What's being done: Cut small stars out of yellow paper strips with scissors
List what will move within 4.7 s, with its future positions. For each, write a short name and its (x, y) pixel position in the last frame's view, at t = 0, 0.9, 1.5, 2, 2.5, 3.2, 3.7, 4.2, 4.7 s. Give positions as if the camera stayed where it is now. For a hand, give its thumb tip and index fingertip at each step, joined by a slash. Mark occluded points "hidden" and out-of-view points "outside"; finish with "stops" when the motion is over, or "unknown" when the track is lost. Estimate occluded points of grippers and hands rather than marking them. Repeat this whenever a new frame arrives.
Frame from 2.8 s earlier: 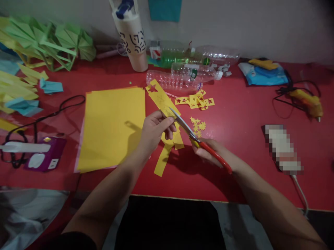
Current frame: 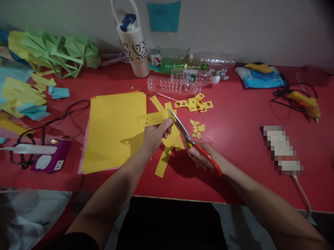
yellow paper strip with star cutout: (156, 119) (155, 116) (165, 99) (169, 95) (174, 101) stops
left hand: (173, 118)/(170, 130) (170, 119)/(170, 129) (163, 111)/(161, 117) (165, 112)/(162, 118) (165, 116)/(161, 119) stops

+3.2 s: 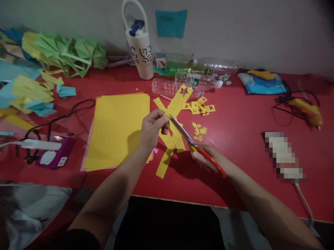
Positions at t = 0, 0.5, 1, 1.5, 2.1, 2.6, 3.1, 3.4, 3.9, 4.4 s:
yellow paper strip with star cutout: (178, 103) (178, 103) (178, 104) (177, 104) (178, 103) (178, 103) (174, 103) (165, 102) stops
left hand: (168, 118)/(164, 121) (168, 118)/(164, 122) (168, 118)/(165, 122) (168, 119)/(165, 122) (168, 119)/(164, 122) (168, 118)/(164, 122) (168, 119)/(164, 124) (170, 120)/(168, 126) stops

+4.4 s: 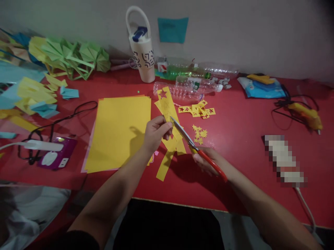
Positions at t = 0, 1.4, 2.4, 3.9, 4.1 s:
yellow paper strip with star cutout: (168, 106) (178, 107) (182, 120) (183, 126) (184, 126)
left hand: (172, 124)/(169, 130) (171, 121)/(169, 127) (168, 117)/(164, 123) (168, 121)/(165, 125) (168, 121)/(165, 125)

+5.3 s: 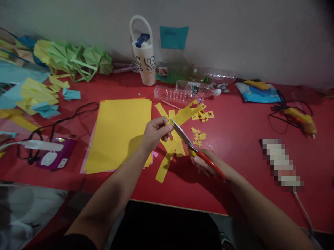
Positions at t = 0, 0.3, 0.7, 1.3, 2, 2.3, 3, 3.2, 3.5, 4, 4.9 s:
yellow paper strip with star cutout: (185, 114) (184, 113) (184, 113) (187, 119) (181, 128) (174, 133) (173, 134) (173, 134) (173, 134) (171, 133) (169, 132)
left hand: (174, 127)/(169, 131) (174, 126)/(169, 130) (174, 126)/(169, 130) (171, 124)/(167, 127) (173, 122)/(168, 126) (170, 121)/(167, 127) (170, 124)/(167, 129) (170, 124)/(167, 129) (169, 124)/(167, 129) (169, 124)/(167, 130) (167, 122)/(166, 129)

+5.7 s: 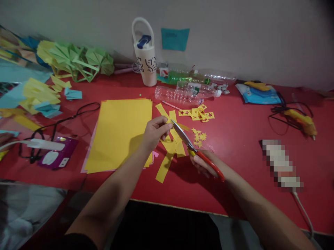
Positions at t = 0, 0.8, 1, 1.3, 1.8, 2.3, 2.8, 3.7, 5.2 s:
yellow paper strip with star cutout: (180, 126) (180, 127) (180, 127) (180, 128) (167, 134) (168, 136) (168, 138) (171, 132) (168, 138)

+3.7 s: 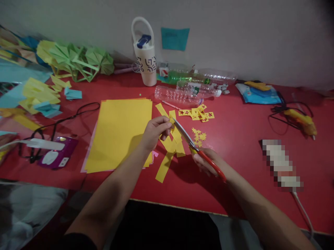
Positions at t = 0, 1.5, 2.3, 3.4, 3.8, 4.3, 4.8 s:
yellow paper strip with star cutout: (171, 132) (168, 138) (167, 140) (167, 139) (168, 138) (170, 136) (170, 136)

